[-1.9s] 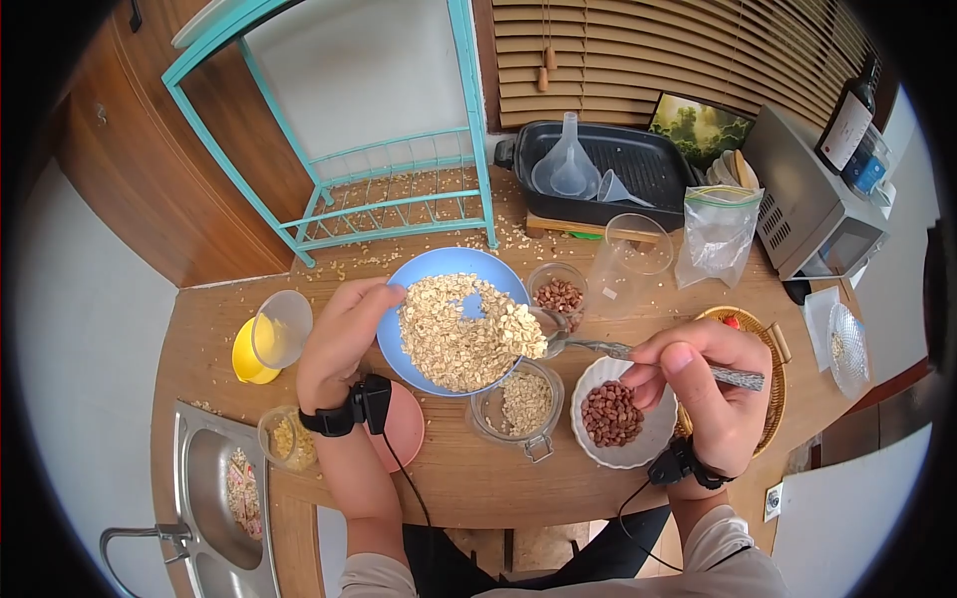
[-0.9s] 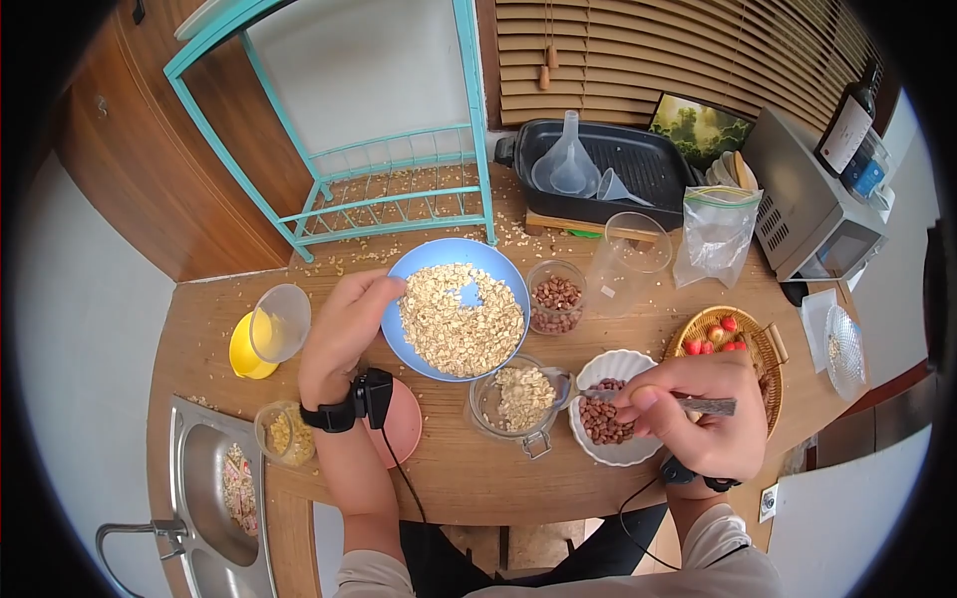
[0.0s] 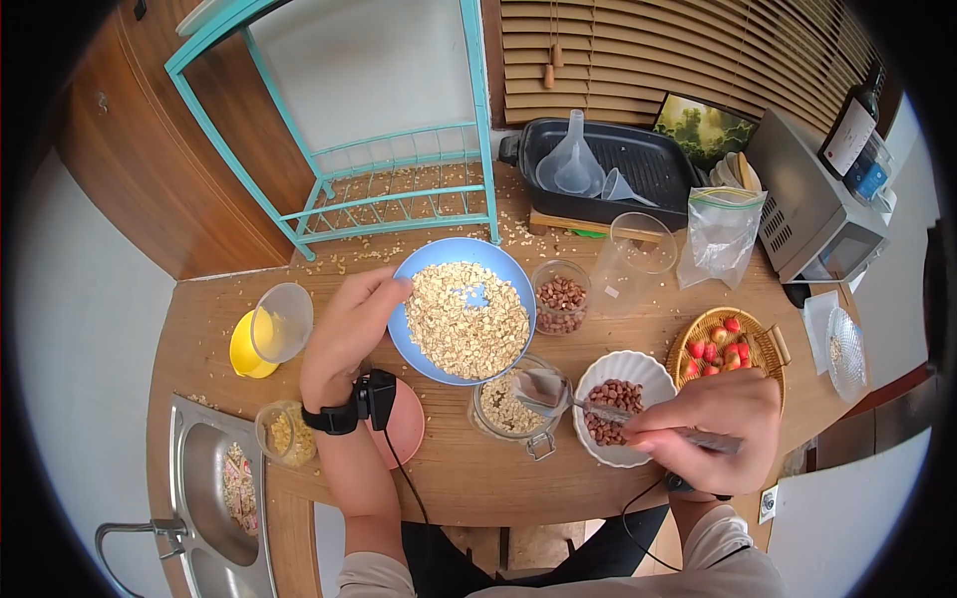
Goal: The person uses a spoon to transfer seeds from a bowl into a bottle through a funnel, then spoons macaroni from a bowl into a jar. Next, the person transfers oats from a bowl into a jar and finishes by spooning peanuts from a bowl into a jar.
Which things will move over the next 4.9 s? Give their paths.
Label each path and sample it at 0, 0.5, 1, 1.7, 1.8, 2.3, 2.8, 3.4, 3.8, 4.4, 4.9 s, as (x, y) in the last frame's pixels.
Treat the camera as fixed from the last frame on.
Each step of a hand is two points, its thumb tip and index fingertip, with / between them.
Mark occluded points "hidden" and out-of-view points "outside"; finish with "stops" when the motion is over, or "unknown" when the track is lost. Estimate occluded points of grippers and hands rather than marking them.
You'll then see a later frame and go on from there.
blue bowl of oats: (462, 311) (469, 326) (479, 341) (493, 348) (493, 348) (469, 331) (471, 324) stops
metal spoon: (616, 416) (601, 358) (584, 332) (558, 369) (556, 368) (579, 355) (598, 369) (629, 415) (605, 417) (578, 432) (601, 409)
left hand: (404, 278)/(420, 287) (416, 285)/(431, 298) (427, 292)/(444, 305) (443, 296)/(455, 316) (442, 295)/(455, 315) (412, 285)/(429, 298) (418, 285)/(431, 300) (409, 278)/(425, 293) (408, 277)/(424, 291) (403, 279)/(422, 292) (411, 280)/(423, 299)
right hand: (638, 439)/(641, 426) (615, 378)/(620, 364) (601, 361)/(604, 334) (572, 389)/(564, 371) (570, 389)/(562, 371) (605, 369)/(597, 357) (633, 384)/(625, 371) (666, 432)/(662, 420) (628, 435)/(623, 425) (611, 459)/(599, 445) (630, 446)/(628, 435)

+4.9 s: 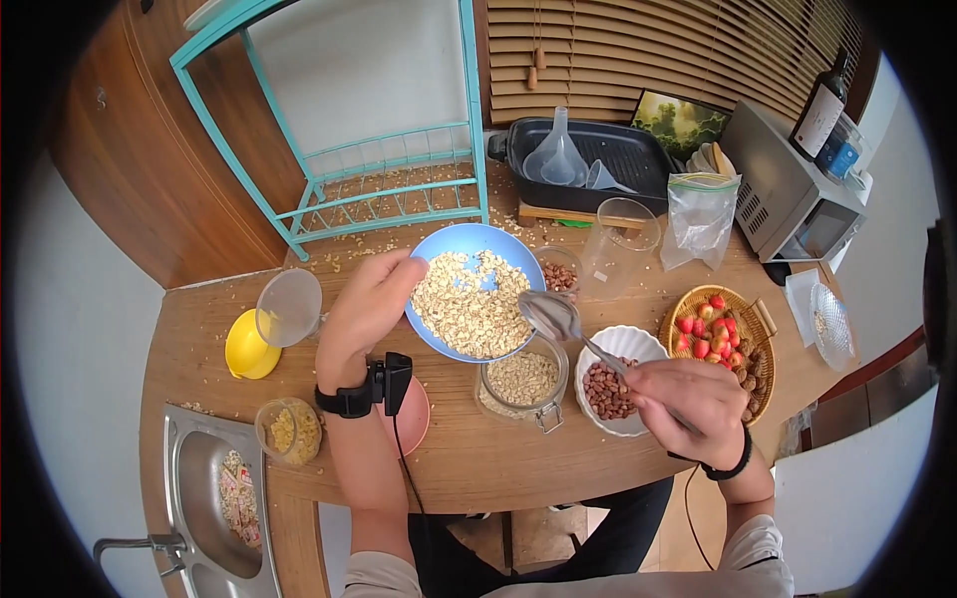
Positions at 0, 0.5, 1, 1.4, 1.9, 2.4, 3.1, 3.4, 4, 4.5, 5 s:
blue bowl of oats: (474, 293) (482, 303) (487, 309) (482, 303) (485, 302) (483, 306) (472, 291) (468, 286) (460, 282) (466, 285) (470, 290)
metal spoon: (610, 360) (586, 314) (595, 293) (589, 297) (573, 300) (581, 283) (593, 284) (597, 286) (604, 290) (594, 306) (636, 324)
left hand: (419, 258)/(429, 279) (430, 266)/(441, 282) (435, 268)/(451, 280) (427, 264)/(440, 282) (432, 262)/(445, 279) (430, 266)/(441, 284) (417, 262)/(428, 273) (412, 258)/(423, 269) (404, 257)/(419, 264) (411, 257)/(425, 264) (416, 259)/(430, 266)
right hand: (640, 395)/(639, 380) (605, 340)/(605, 314) (612, 299)/(609, 292) (621, 289)/(599, 292) (599, 281)/(578, 290) (629, 246)/(602, 269) (647, 236)/(616, 264) (647, 236)/(619, 264) (650, 237)/(624, 271) (610, 270)/(595, 302) (682, 337)/(653, 338)

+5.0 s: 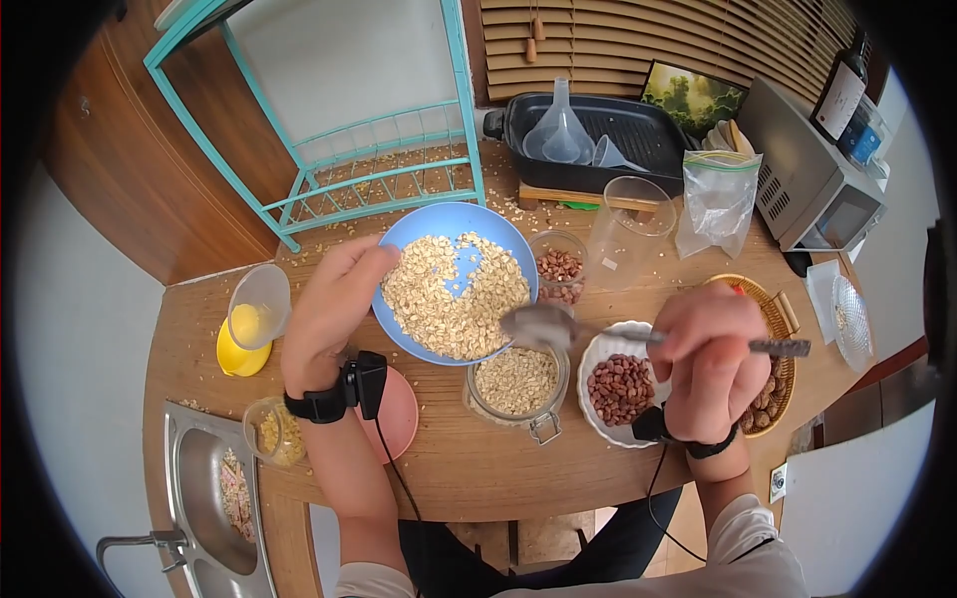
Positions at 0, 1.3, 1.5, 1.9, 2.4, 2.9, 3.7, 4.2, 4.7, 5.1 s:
blue bowl of oats: (455, 283) (483, 295) (483, 295) (478, 287) (463, 273) (460, 270) (467, 280) (482, 299) stops
metal spoon: (646, 335) (586, 274) (584, 271) (589, 272) (605, 278) (611, 299) (647, 307) (613, 259) (573, 282) (575, 272)
left hand: (390, 249)/(409, 256) (420, 255)/(435, 278) (420, 255)/(432, 280) (415, 251)/(428, 279) (400, 244)/(418, 259) (392, 244)/(412, 256) (401, 249)/(418, 260) (422, 254)/(436, 275) stops
right hand: (705, 356)/(667, 353) (630, 235)/(599, 264) (637, 227)/(607, 253) (659, 219)/(631, 246) (667, 216)/(644, 248) (645, 241)/(627, 283) (716, 285)/(659, 307) (667, 233)/(623, 262) (611, 249)/(579, 282) (621, 232)/(596, 260)

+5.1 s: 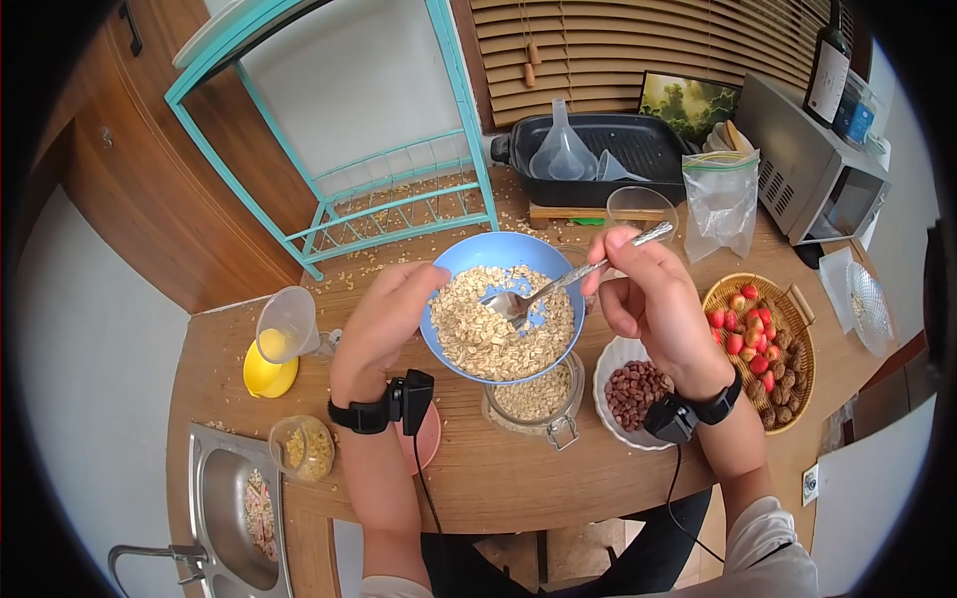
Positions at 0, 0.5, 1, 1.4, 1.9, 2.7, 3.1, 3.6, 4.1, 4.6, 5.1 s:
blue bowl of oats: (501, 308) (496, 303) (481, 288) (474, 280) (478, 283) (500, 300) (500, 304) (494, 296) (483, 283) (466, 274) (473, 281)
metal spoon: (576, 275) (586, 268) (597, 281) (602, 293) (638, 334) (589, 284) (583, 278) (590, 273) (601, 283) (601, 294) (605, 327)
left hand: (441, 270)/(455, 286) (436, 270)/(452, 284) (420, 265)/(434, 278) (411, 260)/(428, 273) (414, 260)/(432, 273) (439, 266)/(456, 283) (440, 267)/(457, 284) (436, 267)/(456, 277) (420, 261)/(437, 277) (406, 259)/(425, 265) (414, 261)/(431, 268)
right hand: (615, 233)/(594, 263) (636, 220)/(612, 247) (645, 215)/(625, 249) (625, 233)/(613, 280) (659, 308)/(634, 332) (629, 235)/(602, 270) (616, 232)/(596, 262) (641, 219)/(620, 244) (649, 218)/(630, 249) (625, 229)/(618, 273) (621, 301)/(610, 327)

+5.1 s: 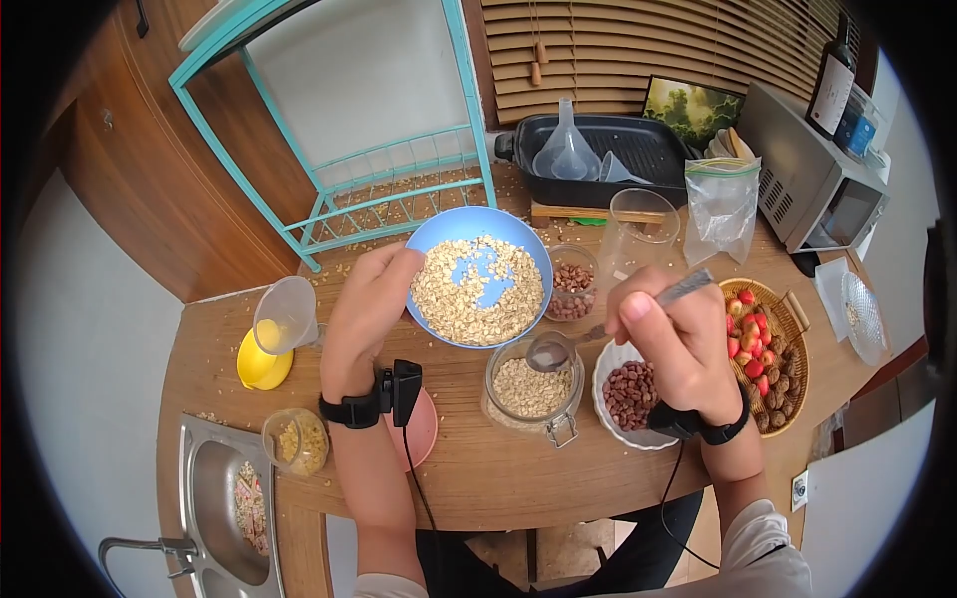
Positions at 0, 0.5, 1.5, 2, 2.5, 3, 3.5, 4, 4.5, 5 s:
blue bowl of oats: (477, 277) (497, 300) (505, 297) (499, 291) (493, 282) (491, 281) (492, 281) (492, 284) (497, 290) (502, 290)
metal spoon: (613, 324) (602, 258) (575, 276) (597, 265) (616, 285) (620, 299) (619, 311) (633, 287) (625, 285) (616, 304)
left hand: (419, 254)/(435, 262) (436, 264)/(452, 279) (442, 254)/(459, 278) (436, 253)/(454, 271) (430, 252)/(447, 270) (430, 251)/(447, 269) (429, 250)/(450, 268) (432, 251)/(452, 252) (439, 252)/(459, 250) (445, 252)/(462, 249)
right hand: (630, 299)/(617, 325) (657, 237)/(616, 261) (616, 245)/(587, 268) (658, 220)/(630, 245) (666, 217)/(643, 256) (637, 246)/(618, 289) (632, 276)/(614, 310) (669, 275)/(637, 289) (637, 281)/(621, 284) (634, 293)/(617, 308)

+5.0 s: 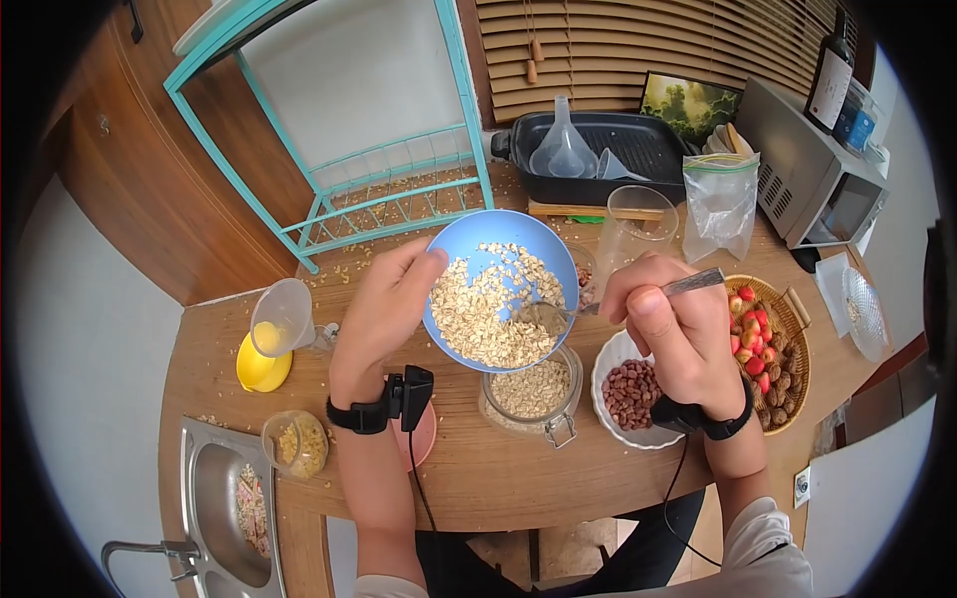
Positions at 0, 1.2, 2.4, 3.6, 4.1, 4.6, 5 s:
blue bowl of oats: (498, 290) (505, 294) (506, 295) (493, 311) (510, 351) (514, 372) (514, 362)
metal spoon: (613, 303) (622, 321) (620, 320) (644, 280) (638, 292) (625, 346) (598, 329)
left hand: (440, 252)/(457, 249) (450, 258)/(465, 252) (451, 260)/(467, 248) (423, 290)/(445, 290) (439, 336)/(461, 347) (439, 359)/(467, 370) (441, 337)/(466, 355)
right hand: (631, 292)/(614, 307) (643, 311)/(620, 322) (638, 306)/(619, 322) (667, 280)/(647, 279) (675, 275)/(640, 301) (669, 338)/(638, 328) (652, 334)/(632, 328)

